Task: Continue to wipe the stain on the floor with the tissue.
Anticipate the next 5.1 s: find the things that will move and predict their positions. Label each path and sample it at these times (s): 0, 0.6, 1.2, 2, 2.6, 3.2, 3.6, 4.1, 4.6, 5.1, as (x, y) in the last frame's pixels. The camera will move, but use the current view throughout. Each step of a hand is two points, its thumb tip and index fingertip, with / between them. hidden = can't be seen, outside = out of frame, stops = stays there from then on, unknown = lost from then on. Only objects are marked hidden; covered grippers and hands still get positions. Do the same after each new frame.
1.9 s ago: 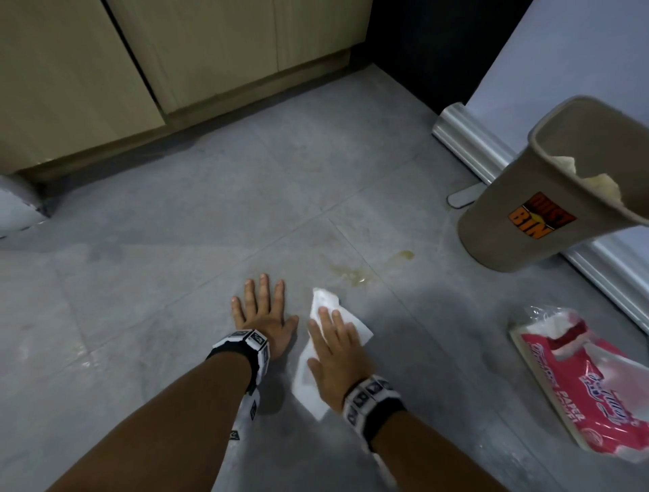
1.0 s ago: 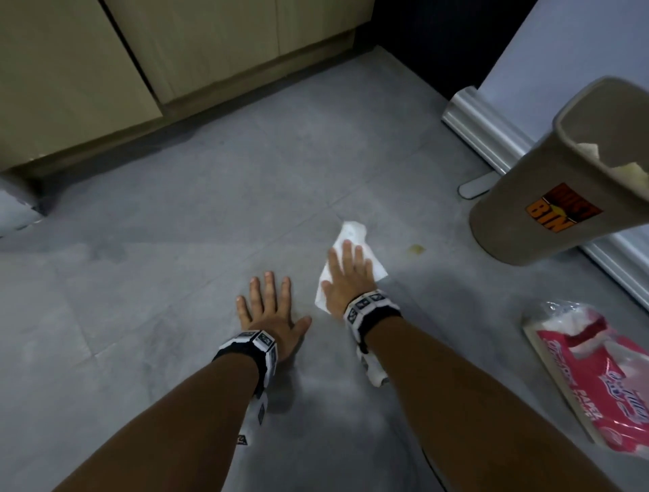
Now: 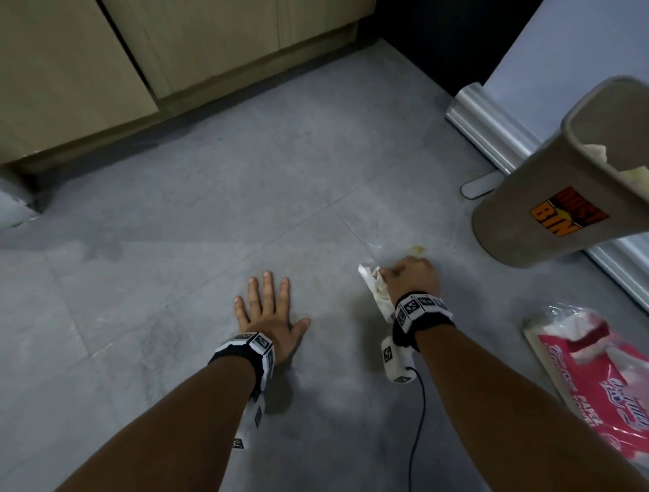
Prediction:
white paper tissue: (377, 287) (345, 261) (336, 283) (372, 290) (431, 243) (404, 241) (406, 241) (383, 248) (377, 279) (417, 297)
left hand: (308, 317)/(283, 279) (307, 317)/(283, 279) (307, 318)/(283, 280) (356, 308)/(340, 264) (362, 313)/(341, 267) stops
right hand: (383, 269)/(393, 279) (322, 294)/(336, 265) (332, 327)/(329, 291) (359, 328)/(362, 284) (407, 258)/(423, 235) (381, 261)/(393, 240) (384, 261)/(399, 241) (364, 269)/(380, 248) (364, 305)/(375, 278) (389, 326)/(408, 301)

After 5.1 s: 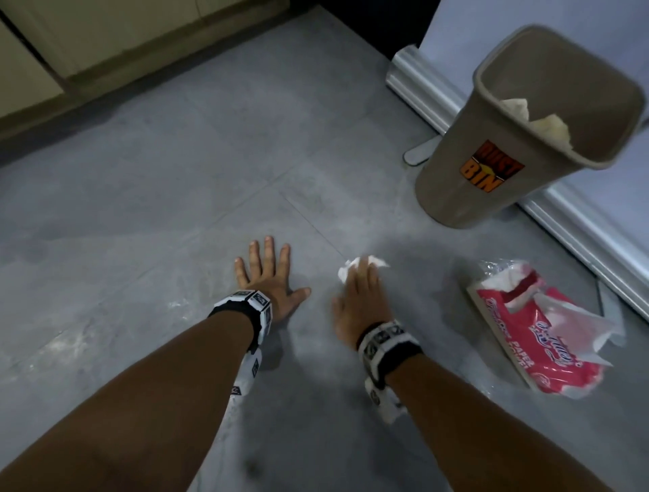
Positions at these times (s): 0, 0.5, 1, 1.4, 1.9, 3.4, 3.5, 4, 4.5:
white paper tissue: (362, 267) (342, 230) (323, 257) (333, 271) (307, 275) (253, 316) (235, 343) (180, 345) (160, 380)
left hand: (309, 290)/(285, 246) (309, 289)/(285, 245) (309, 290)/(286, 245) (268, 299)/(243, 243) (195, 354)/(142, 295) (192, 359)/(140, 297) (184, 365)/(126, 307) (145, 410)/(53, 373) (137, 400)/(57, 373)
right hand: (335, 298)/(356, 272) (321, 257)/(336, 231) (308, 289)/(317, 254) (303, 310)/(321, 277) (281, 311)/(299, 277) (222, 365)/(254, 329) (219, 402)/(238, 355) (164, 395)/(179, 342) (162, 437)/(154, 388)

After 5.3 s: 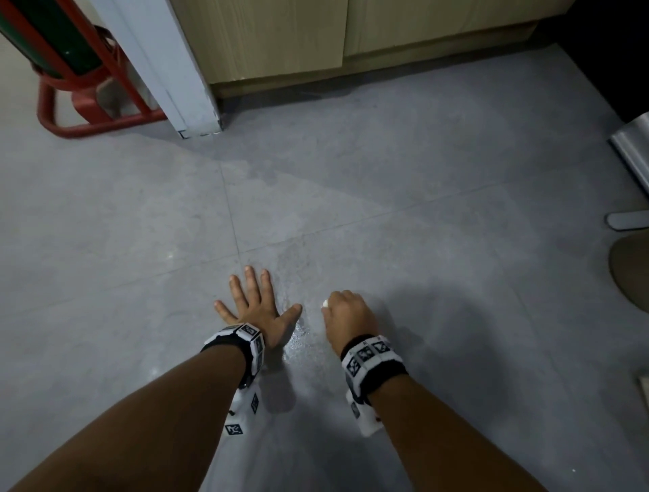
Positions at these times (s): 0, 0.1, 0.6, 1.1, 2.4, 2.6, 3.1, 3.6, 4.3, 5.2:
white paper tissue: (327, 304) (337, 314) (356, 311) (292, 325) (298, 274) (322, 233) (355, 346) (375, 326) (465, 312) (401, 350)
left hand: (299, 303)/(264, 271) (299, 304)/(265, 271) (296, 299)/(264, 271) (290, 290)/(266, 271) (288, 288)/(263, 270) (290, 290)/(260, 271) (299, 294)/(263, 271) (317, 311)/(261, 270) (359, 355)/(310, 269) (343, 301)/(315, 273)
right hand: (322, 310)/(329, 310) (341, 298)/(343, 297) (348, 355)/(348, 315) (290, 364)/(275, 324) (314, 311)/(284, 280) (316, 264)/(308, 232) (360, 387)/(344, 358) (376, 366)/(365, 333) (439, 335)/(450, 312) (389, 388)/(388, 350)

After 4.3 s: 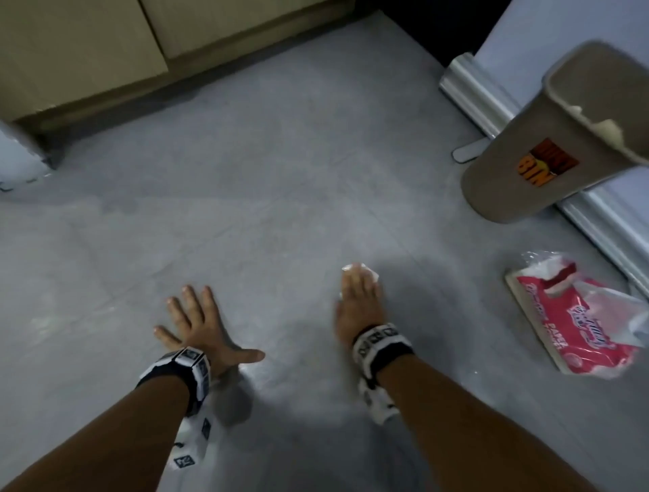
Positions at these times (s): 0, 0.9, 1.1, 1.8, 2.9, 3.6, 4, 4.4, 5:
white paper tissue: (359, 275) (312, 331) (251, 337) (323, 290) (356, 286) (350, 278) (387, 249) (397, 265) (377, 257)
left hand: (270, 352)/(200, 288) (241, 307)/(208, 289) (240, 307)/(208, 290) (243, 305)/(209, 288) (263, 316)/(205, 288) (332, 334)/(282, 271) stops
right hand: (342, 304)/(348, 279) (309, 371)/(301, 336) (224, 392)/(227, 346) (314, 323)/(316, 292) (339, 319)/(344, 292) (333, 310)/(341, 278) (369, 270)/(378, 250) (385, 289)/(387, 268) (353, 278)/(364, 257)

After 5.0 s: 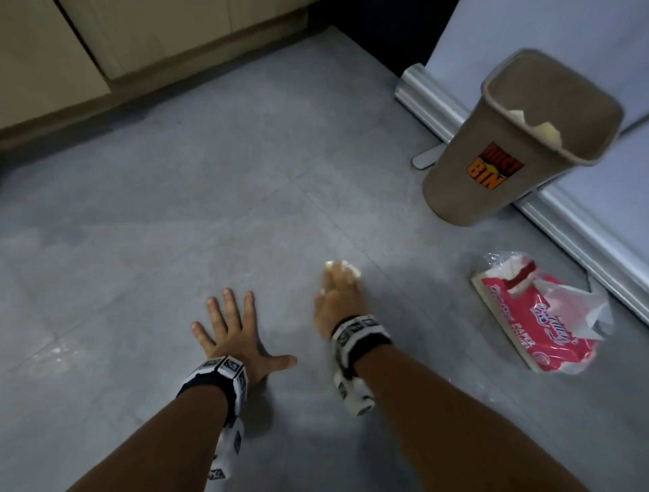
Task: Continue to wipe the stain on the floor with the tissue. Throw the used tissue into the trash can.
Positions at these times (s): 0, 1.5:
left hand: (301, 357)/(244, 291) (523, 133)/(517, 128)
right hand: (319, 294)/(330, 270) (575, 119)/(568, 118)

